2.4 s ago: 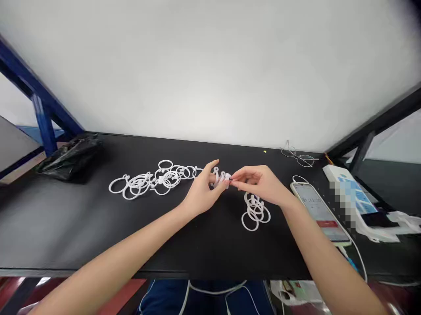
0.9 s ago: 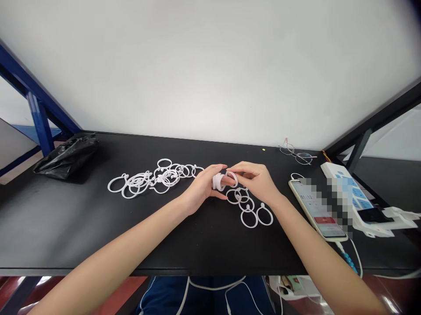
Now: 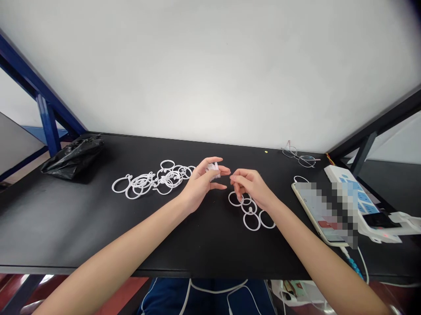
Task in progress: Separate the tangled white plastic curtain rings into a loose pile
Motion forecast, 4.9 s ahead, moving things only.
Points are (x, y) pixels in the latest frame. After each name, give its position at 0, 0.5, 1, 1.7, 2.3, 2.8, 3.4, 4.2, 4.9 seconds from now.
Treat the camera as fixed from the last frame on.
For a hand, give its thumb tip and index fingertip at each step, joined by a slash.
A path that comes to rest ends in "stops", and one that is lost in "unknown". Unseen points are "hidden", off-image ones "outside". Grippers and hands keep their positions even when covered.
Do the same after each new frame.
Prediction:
small bunch of white curtain rings: (214, 170) (226, 178) (226, 183) (224, 189) (227, 185) (225, 194) (224, 195) (220, 191) (221, 189)
left hand: (222, 170)/(224, 162) (218, 191)/(228, 203) (226, 189)/(221, 176) (224, 196)/(244, 171) (222, 185)/(232, 177) (223, 196)/(237, 189) (219, 195)/(231, 196) (223, 191)/(236, 188) (226, 193)/(230, 194)
right hand: (228, 175)/(232, 183) (230, 185)/(227, 184) (222, 194)/(222, 190) (225, 189)/(214, 188) (219, 195)/(223, 189) (222, 184)/(218, 201) (227, 176)/(217, 205) (214, 199)/(210, 206) (216, 199)/(210, 212)

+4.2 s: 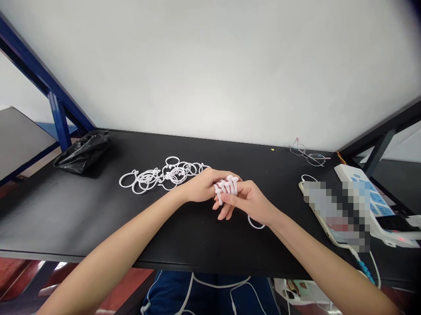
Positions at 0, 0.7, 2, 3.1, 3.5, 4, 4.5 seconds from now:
small bunch of white curtain rings: (226, 188) (228, 187) (157, 156) hidden hidden hidden hidden
small bunch of white curtain rings: (257, 222) (257, 222) (257, 222) (264, 204) (239, 196) (213, 177) (216, 176)
left hand: (229, 189)/(242, 186) (232, 190)/(237, 192) (170, 157)/(165, 156) (244, 193)/(247, 187) (227, 189)/(229, 176) (216, 165)/(223, 160) (213, 160)/(222, 153)
right hand: (220, 196)/(216, 203) (222, 197)/(216, 209) (276, 213)/(277, 207) (280, 211)/(277, 210) (246, 202)/(248, 199) (230, 171)/(234, 174) (219, 189)/(220, 164)

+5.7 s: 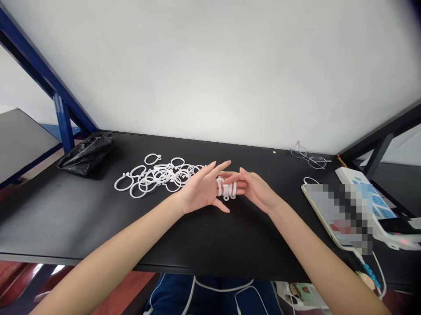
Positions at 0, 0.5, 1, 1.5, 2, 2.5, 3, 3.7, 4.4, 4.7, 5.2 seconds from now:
small bunch of white curtain rings: (227, 189) (228, 187) (230, 180) (230, 185) (225, 185) (222, 187) (226, 196) (226, 191) (224, 194) (222, 190) (220, 190)
left hand: (217, 162)/(234, 161) (216, 161)/(244, 178) (217, 164)/(246, 185) (218, 164)/(246, 170) (207, 155)/(242, 174) (210, 157)/(242, 185) (228, 185)/(246, 220) (228, 187)/(231, 179) (219, 193)/(231, 191) (220, 189)/(230, 182) (228, 188)/(236, 185)
right hand: (240, 167)/(225, 183) (229, 176)/(238, 177) (222, 185)/(222, 178) (223, 187)/(219, 184) (225, 195)/(217, 180) (226, 191)/(220, 194) (232, 201)/(215, 186) (226, 193)/(227, 194) (225, 177)/(224, 192) (223, 185)/(219, 191) (228, 177)/(215, 180)

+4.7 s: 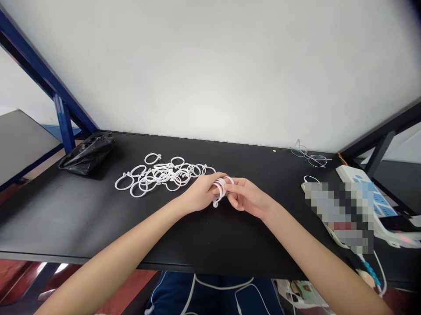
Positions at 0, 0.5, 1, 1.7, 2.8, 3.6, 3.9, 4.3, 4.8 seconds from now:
small bunch of white curtain rings: (222, 189) (220, 189) (221, 187) (219, 191) (221, 186) (224, 179) (225, 182) (224, 185) (232, 183)
left hand: (220, 188)/(230, 181) (227, 186)/(236, 183) (229, 186)/(232, 185) (224, 194)/(234, 181) (221, 193)/(214, 202) (222, 177)/(226, 186) (219, 179)/(222, 190) (217, 181)/(222, 185) (224, 189)/(227, 192)
right hand: (223, 184)/(219, 190) (228, 176)/(215, 179) (225, 176)/(216, 183) (217, 196)/(212, 198) (214, 198)/(210, 199) (226, 181)/(220, 193) (224, 184)/(221, 197) (221, 181)/(220, 198) (233, 172)/(235, 177)

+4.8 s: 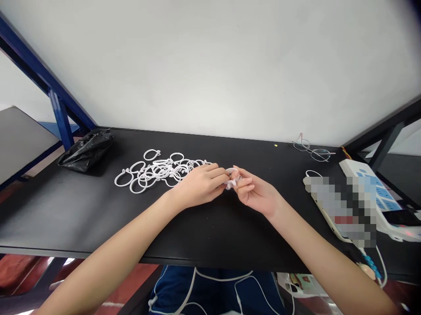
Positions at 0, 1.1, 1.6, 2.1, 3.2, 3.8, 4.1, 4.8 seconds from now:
small bunch of white curtain rings: (232, 179) (228, 174) (213, 164) (222, 177) (228, 207) (243, 222) (225, 182) (203, 178)
left hand: (224, 184)/(227, 187) (231, 181)/(228, 187) (219, 163)/(215, 170) (232, 177)/(230, 189) (234, 214)/(221, 233) (233, 231)/(227, 258) (228, 194)/(218, 210) (148, 159)/(145, 149)
right hand: (233, 167)/(235, 172) (234, 168)/(231, 169) (230, 175)/(233, 185) (231, 178)/(224, 177) (229, 225)/(232, 209) (266, 177)/(261, 230) (248, 156)/(236, 171) (221, 177)/(224, 162)

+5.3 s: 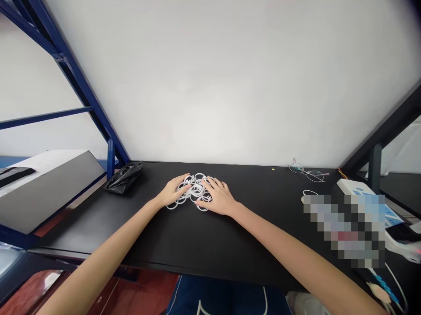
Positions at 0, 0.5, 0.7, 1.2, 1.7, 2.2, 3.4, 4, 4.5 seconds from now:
large pile of white curtain rings: (192, 191) (211, 187) (223, 189) (226, 191) (227, 183) (228, 182) (227, 175) stops
left hand: (190, 185)/(190, 175) (216, 191)/(218, 175) (227, 194)/(227, 181) (221, 175)/(225, 176) (209, 179)/(213, 175) (214, 184)/(218, 182) (218, 176)/(222, 180) (222, 180)/(224, 185) (221, 178)/(222, 184)
right hand: (196, 202)/(202, 180) (213, 199)/(215, 178) (226, 197)/(227, 181) (236, 188)/(234, 187) (247, 178)/(244, 181) (249, 176)/(246, 181) (235, 189)/(235, 182) (231, 194)/(237, 184) (229, 193)/(230, 187)

